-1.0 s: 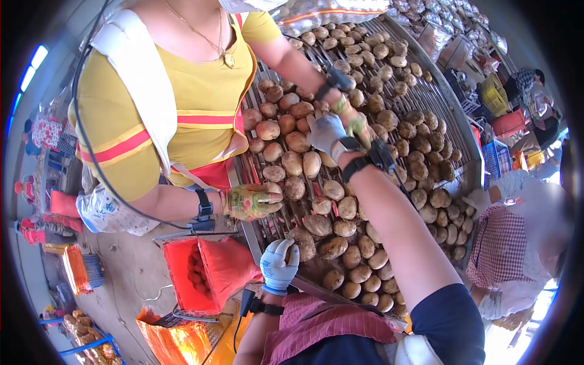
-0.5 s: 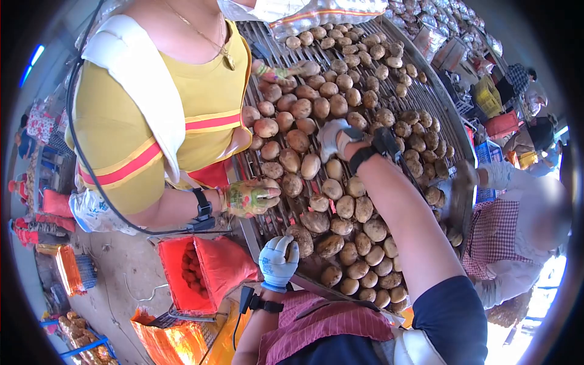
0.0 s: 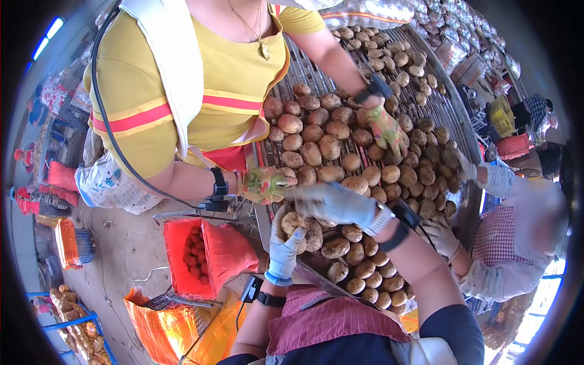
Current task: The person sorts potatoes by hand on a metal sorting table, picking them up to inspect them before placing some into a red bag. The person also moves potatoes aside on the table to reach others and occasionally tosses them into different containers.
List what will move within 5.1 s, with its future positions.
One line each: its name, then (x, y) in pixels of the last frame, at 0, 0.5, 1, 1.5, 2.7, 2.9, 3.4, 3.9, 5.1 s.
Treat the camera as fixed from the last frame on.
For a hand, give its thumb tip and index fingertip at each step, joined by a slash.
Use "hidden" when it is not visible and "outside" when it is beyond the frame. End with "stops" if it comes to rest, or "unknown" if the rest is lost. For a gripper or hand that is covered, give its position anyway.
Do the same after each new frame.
handful of small potatoes: (293, 224) (280, 232) (290, 250) (177, 272) hidden hidden hidden hidden hidden
large rough oval potato: (312, 235) (312, 235) (312, 235) (312, 235) (312, 235) (312, 235) (312, 235) (367, 281) (361, 280)
left hand: (301, 228)/(286, 209) (284, 238)/(277, 219) (255, 239)/(291, 227) (159, 268)/(170, 256) (320, 246)/(319, 240) (317, 239)/(315, 230) (310, 242)/(311, 218) (373, 253)/(385, 236) (359, 225)/(371, 225)
right hand: (304, 199)/(296, 187) (286, 153)/(285, 147) (350, 198)/(353, 187) (420, 248)/(426, 242) (413, 195)/(416, 186) (413, 193)/(417, 186) (362, 175)/(372, 163) (419, 205)/(425, 202) (396, 239)/(381, 221)

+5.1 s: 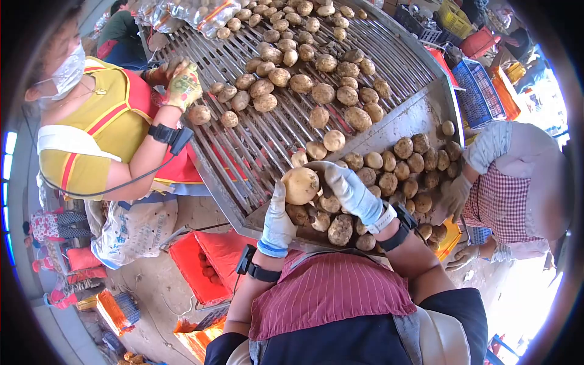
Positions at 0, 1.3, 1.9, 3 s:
large pale potato: (300, 185) (218, 191) (233, 213) hidden
dark brown potato: hidden (238, 200) (246, 228) hidden
left hand: (280, 183)/(306, 177) (196, 223)/(227, 191) (203, 250)/(236, 216) (111, 264)/(116, 254)
right hand: (317, 182)/(307, 170) (370, 277)/(368, 269) (367, 283)/(365, 276) (362, 294)/(361, 292)

